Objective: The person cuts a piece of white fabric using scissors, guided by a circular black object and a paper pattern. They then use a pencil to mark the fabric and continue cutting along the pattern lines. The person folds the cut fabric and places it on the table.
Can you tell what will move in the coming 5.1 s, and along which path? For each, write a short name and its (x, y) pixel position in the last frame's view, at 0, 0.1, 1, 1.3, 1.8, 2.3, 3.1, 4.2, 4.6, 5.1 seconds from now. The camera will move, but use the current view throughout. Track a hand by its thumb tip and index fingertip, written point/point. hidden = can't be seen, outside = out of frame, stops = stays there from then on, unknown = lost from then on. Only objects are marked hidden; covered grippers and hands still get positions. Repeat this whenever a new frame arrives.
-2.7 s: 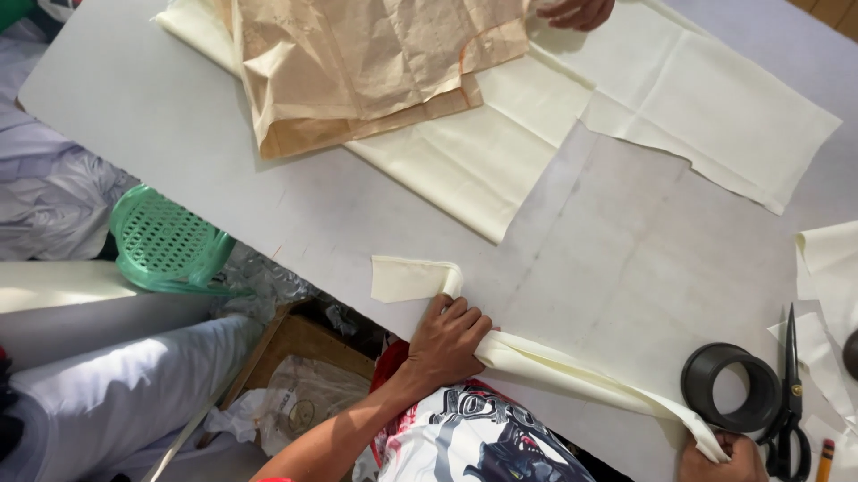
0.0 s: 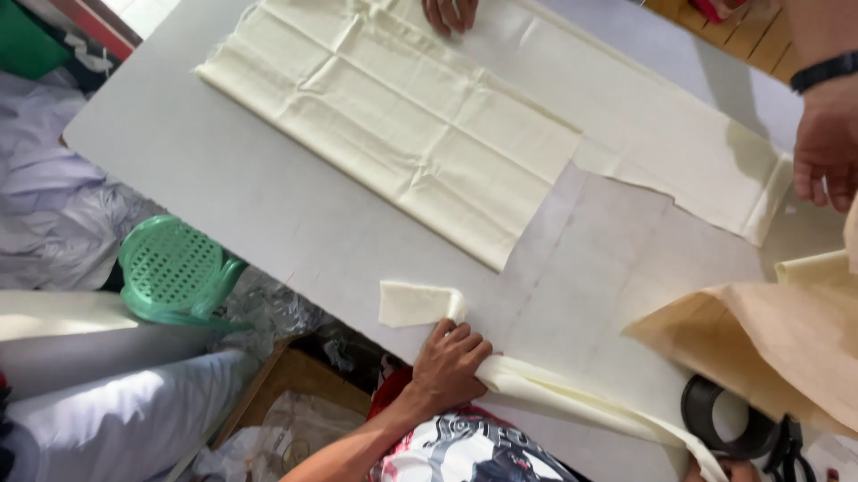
strip of cream fabric: (576, 399) (577, 400) (571, 398) (571, 400) (571, 401) (570, 402) (573, 425) (580, 442) stops
left hand: (477, 370)/(483, 355) (475, 372)/(480, 355) (476, 368)/(478, 356) (477, 367)/(478, 357) (474, 372)/(480, 358) (482, 361)/(479, 360) (490, 427)/(510, 409) (499, 425)/(506, 418) stops

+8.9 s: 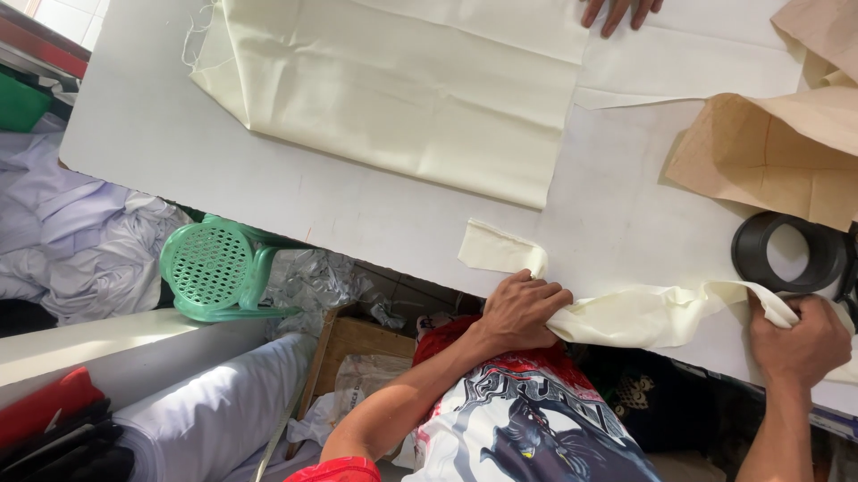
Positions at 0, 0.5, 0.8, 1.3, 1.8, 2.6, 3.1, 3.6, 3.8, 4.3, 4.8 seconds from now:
strip of cream fabric: (630, 316) (628, 315) (629, 316) (627, 315) (628, 315) (722, 301) hidden hidden hidden hidden hidden
left hand: (549, 325)/(563, 302) (549, 326)/(566, 300) (549, 329)/(567, 302) (557, 329)/(567, 301) (558, 332)/(569, 300) (659, 361)/(707, 309) (497, 276)/(506, 274) (498, 246)/(480, 267) (494, 240)/(480, 266) (492, 238)/(481, 262) (487, 236)/(479, 261)
right hand: (757, 290)/(779, 313) (753, 287)/(782, 309) (747, 290)/(783, 314) (748, 289)/(783, 314) (749, 288)/(785, 315) (755, 306)/(753, 294) unknown

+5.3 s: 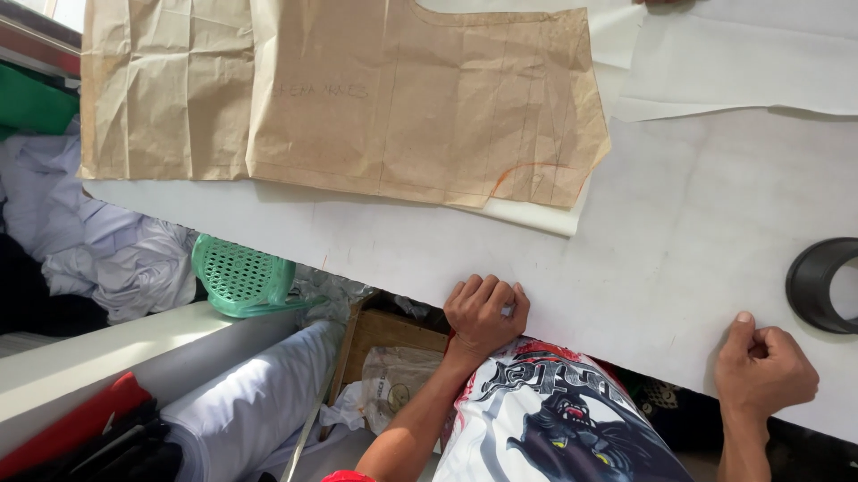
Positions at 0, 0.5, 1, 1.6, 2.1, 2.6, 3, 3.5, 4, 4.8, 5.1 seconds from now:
brown paper pattern: (335, 94) (335, 94) (335, 94) (335, 94) (335, 94) (307, 68) (301, 27) (315, 30) (328, 39) (337, 56) (337, 56)
left hand: (513, 281)/(504, 307) (513, 280)/(504, 307) (516, 282)/(507, 310) (508, 283)/(500, 310) (378, 266)/(371, 268) (190, 143)/(177, 158) (143, 81)/(111, 77) (181, 66)/(171, 58) (160, 38)/(158, 36) (151, 117)/(189, 157) (157, 114)/(188, 157)
right hand: (750, 316)/(747, 355) (748, 312)/(746, 357) (749, 316)/(744, 357) (752, 317)/(748, 356) (668, 268)/(675, 282) (588, 145)/(603, 151) (578, 138)/(592, 145) (578, 138)/(588, 147) (582, 147)/(590, 154) (631, 212)/(626, 247) (635, 225)/(630, 261)

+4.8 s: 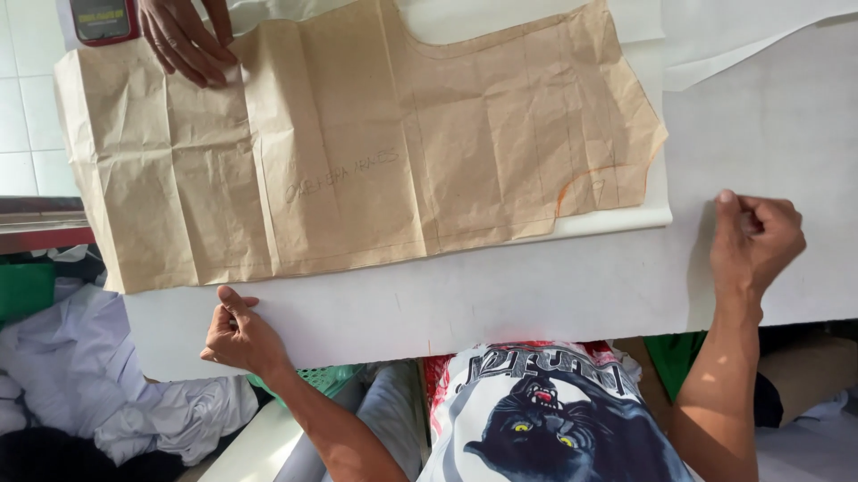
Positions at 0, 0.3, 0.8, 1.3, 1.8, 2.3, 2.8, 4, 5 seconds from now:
brown paper pattern: (362, 147) (362, 147) (362, 147) (387, 157) (373, 148) (373, 161) (369, 165) (371, 169) (368, 177)
left hand: (217, 290)/(261, 306) (219, 283)/(260, 307) (225, 280)/(258, 304) (233, 284)/(259, 299) (260, 261)/(265, 287) (258, 261)/(261, 287) (256, 262)/(259, 285) (243, 266)/(257, 293) (226, 298)/(264, 314)

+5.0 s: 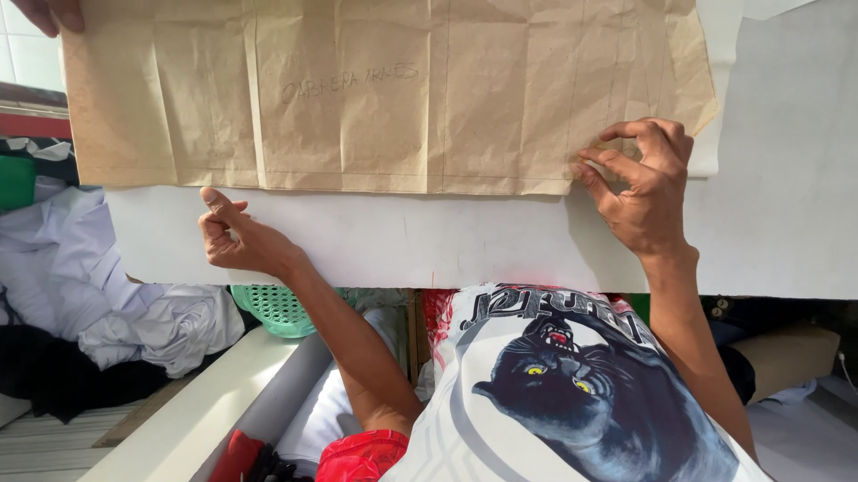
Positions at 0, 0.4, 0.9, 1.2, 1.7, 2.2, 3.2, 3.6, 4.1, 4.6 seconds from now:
brown paper pattern: (375, 80) (375, 81) (379, 81) (377, 83) (378, 85) (379, 83) (382, 81) (388, 74) (380, 80) (378, 98)
left hand: (203, 193)/(246, 220) (205, 191)/(247, 209) (206, 190)/(247, 208) (205, 191)/(248, 208) (205, 191)/(246, 207) (208, 188)/(249, 206) (210, 185)/(250, 206) (210, 185)/(249, 205) (213, 181)/(249, 200) (236, 171)/(241, 189)

